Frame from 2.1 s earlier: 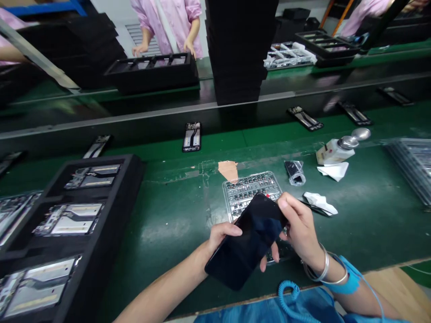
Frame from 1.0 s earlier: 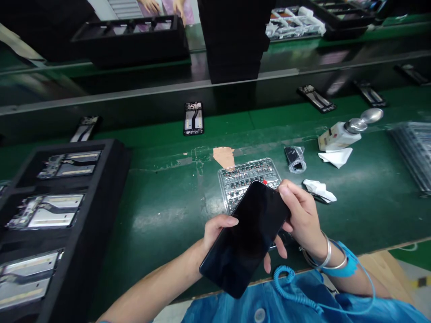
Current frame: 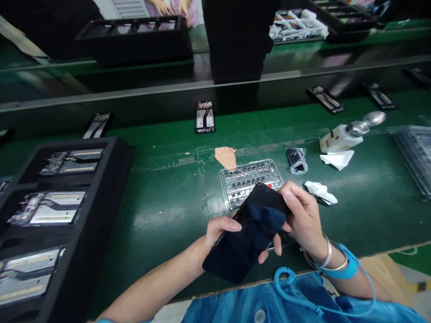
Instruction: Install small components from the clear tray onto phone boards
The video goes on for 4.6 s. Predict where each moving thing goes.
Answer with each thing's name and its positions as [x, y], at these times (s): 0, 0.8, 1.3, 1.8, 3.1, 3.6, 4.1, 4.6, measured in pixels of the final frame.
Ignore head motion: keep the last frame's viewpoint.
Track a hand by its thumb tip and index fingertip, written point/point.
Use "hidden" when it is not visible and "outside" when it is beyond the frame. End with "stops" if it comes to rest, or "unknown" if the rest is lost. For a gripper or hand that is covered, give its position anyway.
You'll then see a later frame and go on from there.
black phone screen assembly: [246, 233] [210, 252] [207, 255] [218, 251] [259, 107] [284, 108] stops
black phone screen assembly: [205, 117] [205, 117] [205, 117] [205, 117] [205, 117] [214, 103] [265, 168] [230, 237]
left hand: [239, 222]/[283, 224] [178, 230]/[274, 236] [183, 236]/[271, 232] [194, 226]/[272, 235] unknown
right hand: [282, 190]/[285, 206] [256, 190]/[254, 198] [253, 188]/[259, 199] [260, 170]/[272, 200] [265, 99]/[269, 96] [233, 113]/[239, 109] [285, 157]/[272, 152] [273, 228]/[266, 217]

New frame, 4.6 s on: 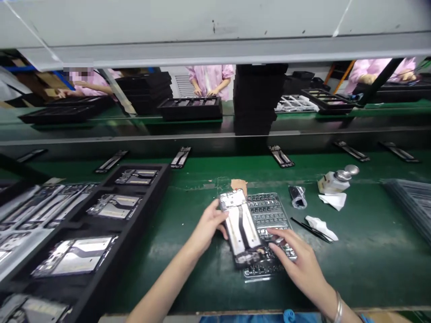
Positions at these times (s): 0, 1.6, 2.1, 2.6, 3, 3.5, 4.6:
black phone screen assembly: [240, 227] [218, 231] stops
small black component: hidden hidden [270, 238] [261, 227] [253, 230] [254, 234] [253, 234]
right hand: [273, 247]/[268, 237] [270, 240]/[268, 247] [273, 239]/[271, 243] [261, 230]/[264, 236] [259, 229]/[257, 233] [260, 233]/[262, 239] [300, 205]/[304, 206]

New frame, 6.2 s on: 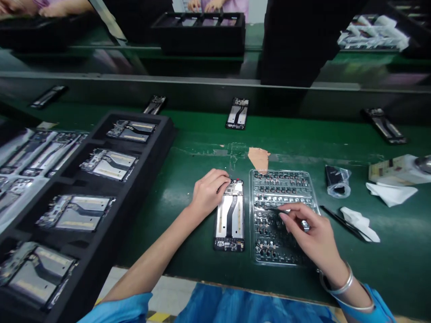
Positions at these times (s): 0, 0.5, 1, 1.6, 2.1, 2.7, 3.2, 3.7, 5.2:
black phone screen assembly: [230, 215] [230, 215] [228, 219] [270, 269] [266, 267] [266, 236] [260, 242] [264, 250] [318, 144]
left hand: [227, 181]/[230, 184] [225, 187]/[231, 186] [227, 196]/[228, 179] [276, 243]/[277, 226] [278, 227]/[273, 230] [280, 248]/[293, 214] [254, 211]/[294, 230] [265, 220]/[302, 244] [266, 298]/[289, 247]
right hand: [283, 216]/[281, 211] [284, 215]/[281, 212] [284, 214]/[280, 212] [279, 223]/[284, 226] [276, 224]/[284, 229] [309, 213]/[300, 203] [299, 222]/[299, 225] [300, 216]/[304, 233] [339, 155]/[339, 155]

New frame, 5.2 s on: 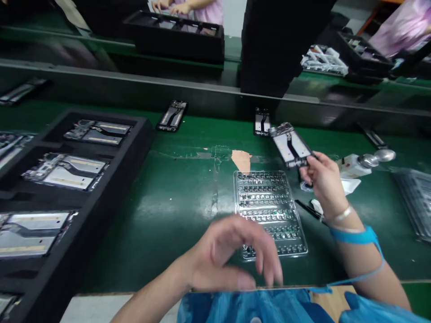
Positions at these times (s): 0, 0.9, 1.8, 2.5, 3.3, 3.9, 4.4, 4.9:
black phone screen assembly: [290, 145] [301, 132] [301, 132] [319, 122] [335, 127] stops
black phone screen assembly: [262, 121] [262, 121] [262, 121] [262, 121] [240, 192] [262, 264] [268, 258] [261, 248]
right hand: [306, 154]/[306, 155] [285, 183]/[285, 185] [296, 183]/[296, 184] [307, 132]/[316, 129] [263, 206]/[261, 180] [264, 214]/[259, 208] [268, 213]/[262, 212] [261, 216]/[267, 219]

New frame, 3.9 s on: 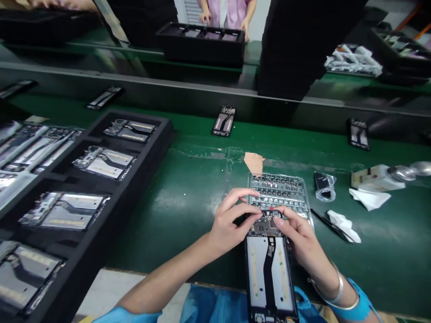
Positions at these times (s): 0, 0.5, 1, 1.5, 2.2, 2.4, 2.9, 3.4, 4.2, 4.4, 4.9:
black phone screen assembly: [269, 267] [276, 262] [269, 252] [265, 255] [274, 223] [268, 238] [273, 234] [271, 183] [298, 126] stops
left hand: [257, 212]/[261, 213] [258, 221]/[266, 219] [271, 230]/[268, 222] [268, 226]/[264, 228] [272, 251]/[284, 210] [267, 247]/[293, 229] [252, 223]/[294, 249] [257, 207]/[238, 170] [262, 216]/[270, 214] [261, 213]/[268, 213] [267, 226]/[265, 232]
right hand: [274, 219]/[269, 213] [278, 219]/[273, 217] [271, 222]/[277, 226] [269, 224]/[278, 233] [298, 210]/[292, 208] [292, 217]/[289, 211] [289, 218]/[287, 222] [284, 209]/[282, 195] [296, 199]/[298, 199] [295, 196]/[295, 202] [269, 223]/[270, 232]

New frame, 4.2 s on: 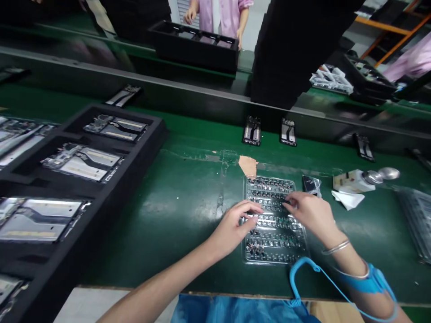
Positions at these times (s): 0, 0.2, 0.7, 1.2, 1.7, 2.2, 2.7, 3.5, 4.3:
small black component: hidden hidden [263, 224] [263, 223] [261, 227] [261, 215] [264, 226] [264, 227] [263, 224]
left hand: [258, 217]/[266, 216] [258, 215]/[264, 215] [263, 228]/[260, 233] [263, 224]/[253, 237] [262, 230]/[251, 241] [262, 215]/[253, 230] [263, 223]/[260, 234] [263, 226]/[260, 237] [265, 222]/[262, 232]
right hand: [288, 201]/[289, 201] [286, 198]/[286, 204] [265, 224]/[265, 233] [268, 222]/[267, 226] [263, 226]/[267, 230] [282, 216]/[283, 220] [286, 218]/[284, 218] [311, 198]/[312, 199] [289, 213]/[288, 212]

